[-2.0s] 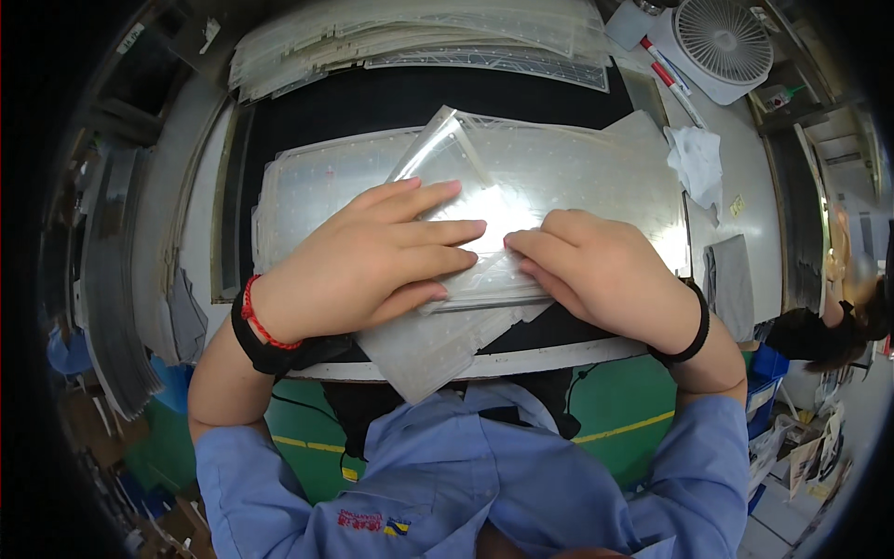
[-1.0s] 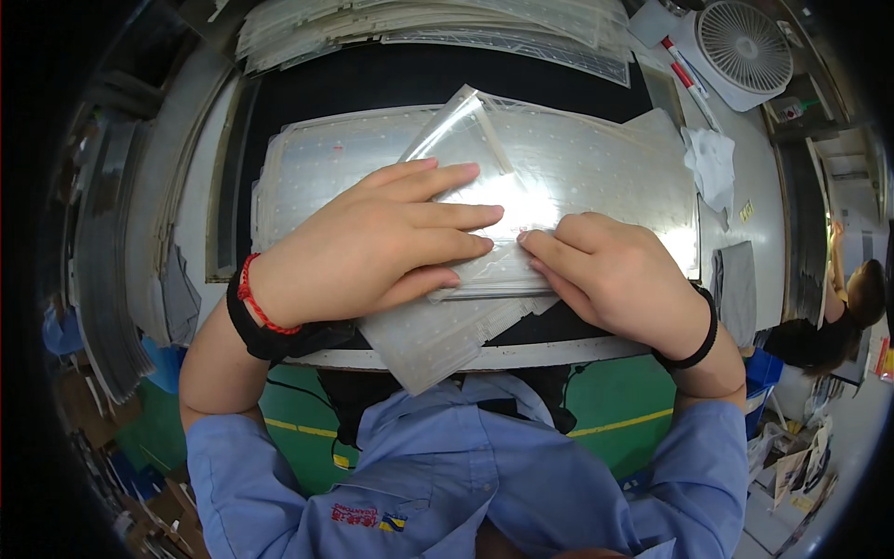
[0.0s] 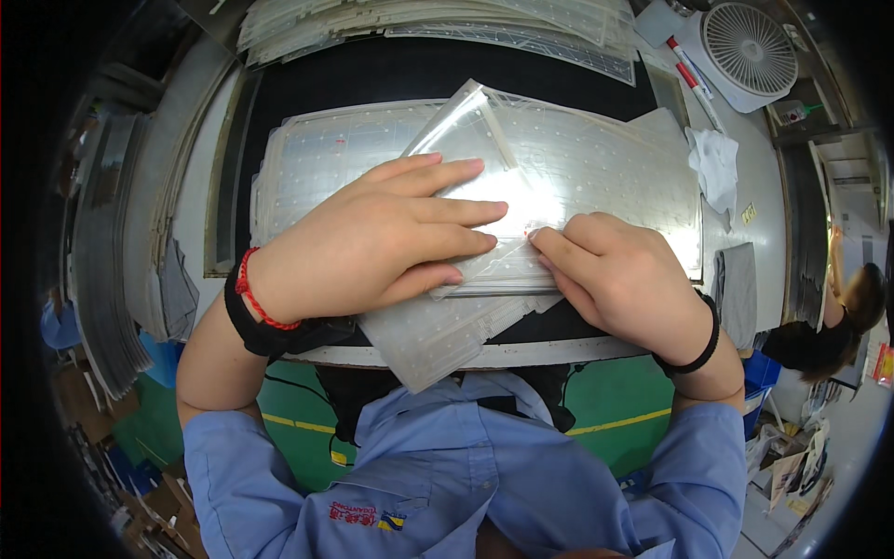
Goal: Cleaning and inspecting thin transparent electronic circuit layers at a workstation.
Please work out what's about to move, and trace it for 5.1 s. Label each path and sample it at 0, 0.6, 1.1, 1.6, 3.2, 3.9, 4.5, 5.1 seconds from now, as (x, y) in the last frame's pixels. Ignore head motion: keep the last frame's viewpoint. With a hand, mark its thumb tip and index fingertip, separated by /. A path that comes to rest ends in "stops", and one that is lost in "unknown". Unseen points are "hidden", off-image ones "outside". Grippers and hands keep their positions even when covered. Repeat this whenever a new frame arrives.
right hand: (564, 272)/(545, 238) (563, 274)/(541, 241) (564, 277)/(541, 244) (564, 280)/(543, 243) (539, 286)/(526, 228) (544, 298)/(554, 255) (547, 288)/(557, 253) (549, 283)/(554, 249)

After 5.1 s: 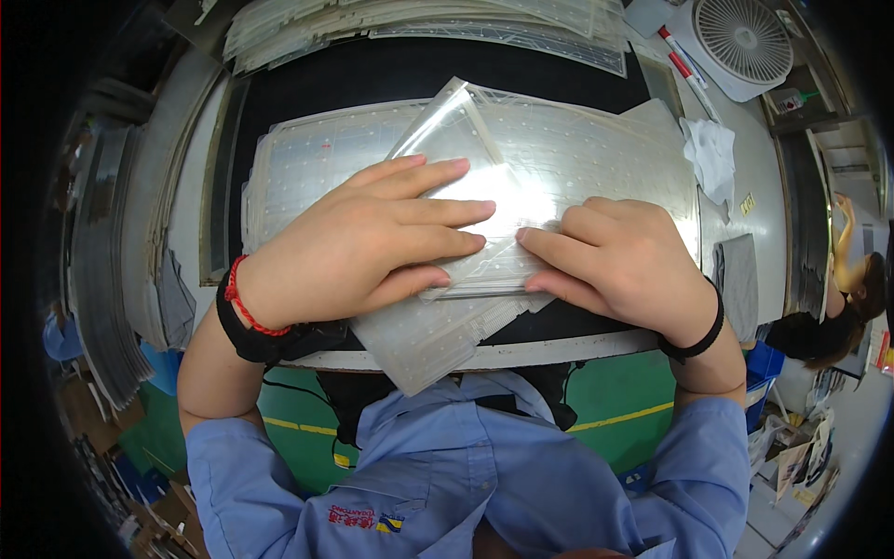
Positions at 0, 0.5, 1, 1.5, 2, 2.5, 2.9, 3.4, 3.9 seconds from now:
transparent circuit sheet: (497, 179) (498, 179) (454, 148) (482, 141) (477, 58) outside outside stops
transparent circuit sheet: hidden hidden (483, 211) (483, 211) (483, 211) (478, 182) (472, 166) (484, 146) (516, 189)
left hand: (440, 284)/(474, 244) (438, 283)/(473, 243) (213, 60)/(294, 43) (281, 110)/(305, 89) (237, 69)/(260, 51) (227, 69)/(239, 51) (215, 47)/(237, 31) (253, 75)/(328, 69) (453, 290)/(481, 257)
right hand: (541, 281)/(545, 247) (539, 283)/(539, 244) (654, 163)/(661, 155) (685, 117)/(692, 98) (697, 104)/(700, 72) (660, 145)/(657, 123) (684, 121)/(677, 111) (687, 116)/(678, 109) (638, 207)/(631, 164)

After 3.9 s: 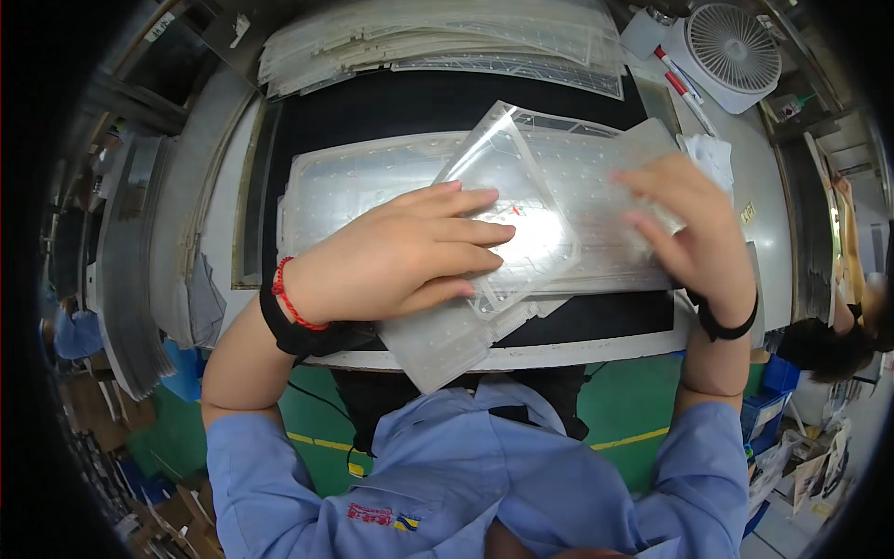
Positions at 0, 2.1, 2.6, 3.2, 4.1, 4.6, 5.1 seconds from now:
left hand: (467, 295)/(492, 266) (473, 307)/(495, 284) stops
right hand: (631, 218)/(622, 178) (545, 313)/(544, 243) (549, 315)/(547, 247) (555, 327)/(546, 256) (569, 331)/(580, 289) (559, 332)/(590, 292) (572, 358)/(609, 311)

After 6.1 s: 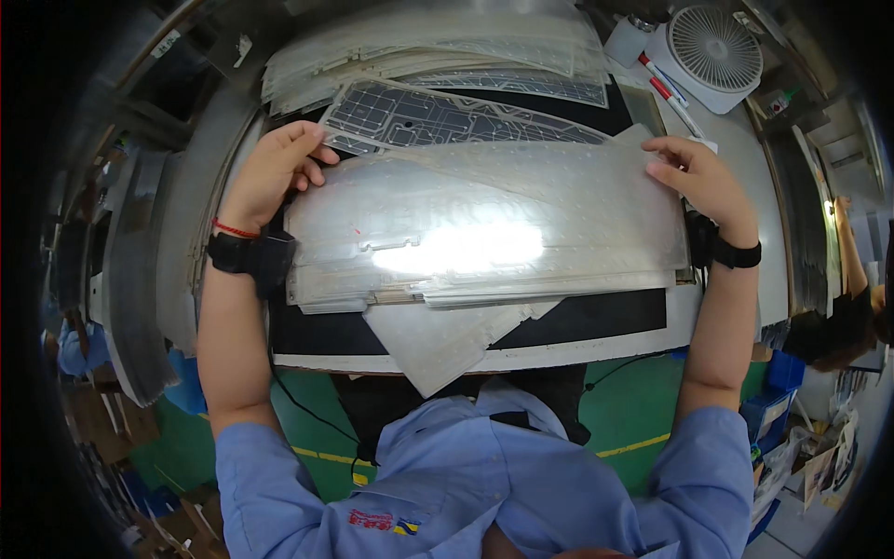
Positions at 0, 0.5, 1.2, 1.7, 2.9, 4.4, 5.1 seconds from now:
transparent circuit sheet: (482, 147) (489, 131) (452, 24) stops
transparent circuit sheet: (486, 224) (486, 224) (487, 195) (489, 192) (489, 196) (498, 183) (494, 190)
left hand: (316, 125)/(327, 140) (322, 122)/(335, 133) (264, 97)/(281, 79) (388, 71)/(394, 37) (401, 47)/(397, 46) (517, 403)/(549, 387) (389, 51)/(392, 43)
right hand: (651, 164)/(650, 153) (662, 140)/(655, 135) (645, 148)/(640, 113) (643, 152)/(634, 135) (640, 152)/(631, 131) (651, 146)/(646, 138) (647, 145)/(642, 137)

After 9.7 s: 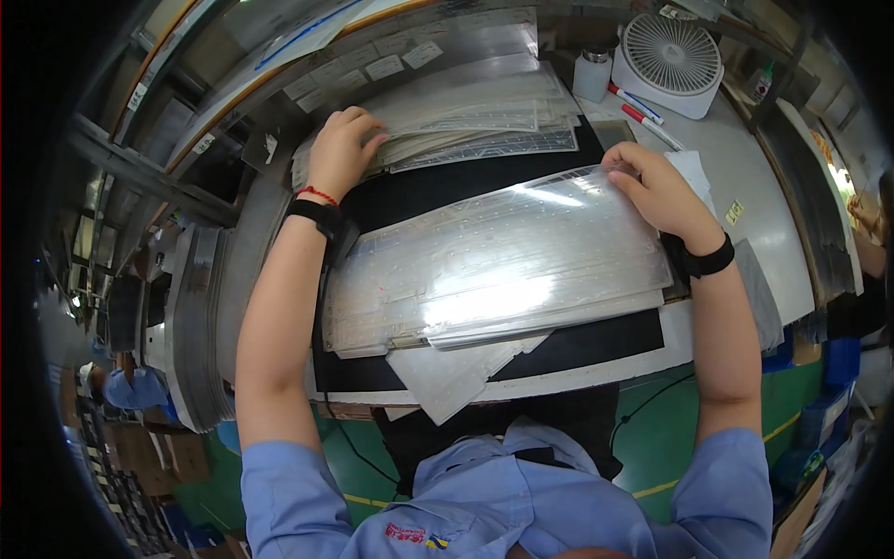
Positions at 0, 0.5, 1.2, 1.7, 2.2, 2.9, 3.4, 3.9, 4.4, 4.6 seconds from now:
transparent circuit sheet: (439, 103) (439, 103) (439, 103) (439, 103) (443, 94) (446, 86) stops
left hand: (383, 137)/(378, 127) (382, 136)/(375, 123) (379, 129)/(380, 126) (384, 133)/(388, 124) (383, 135)/(387, 124) (378, 128)/(382, 122) (379, 130)/(380, 121) (378, 120)/(378, 114) stops

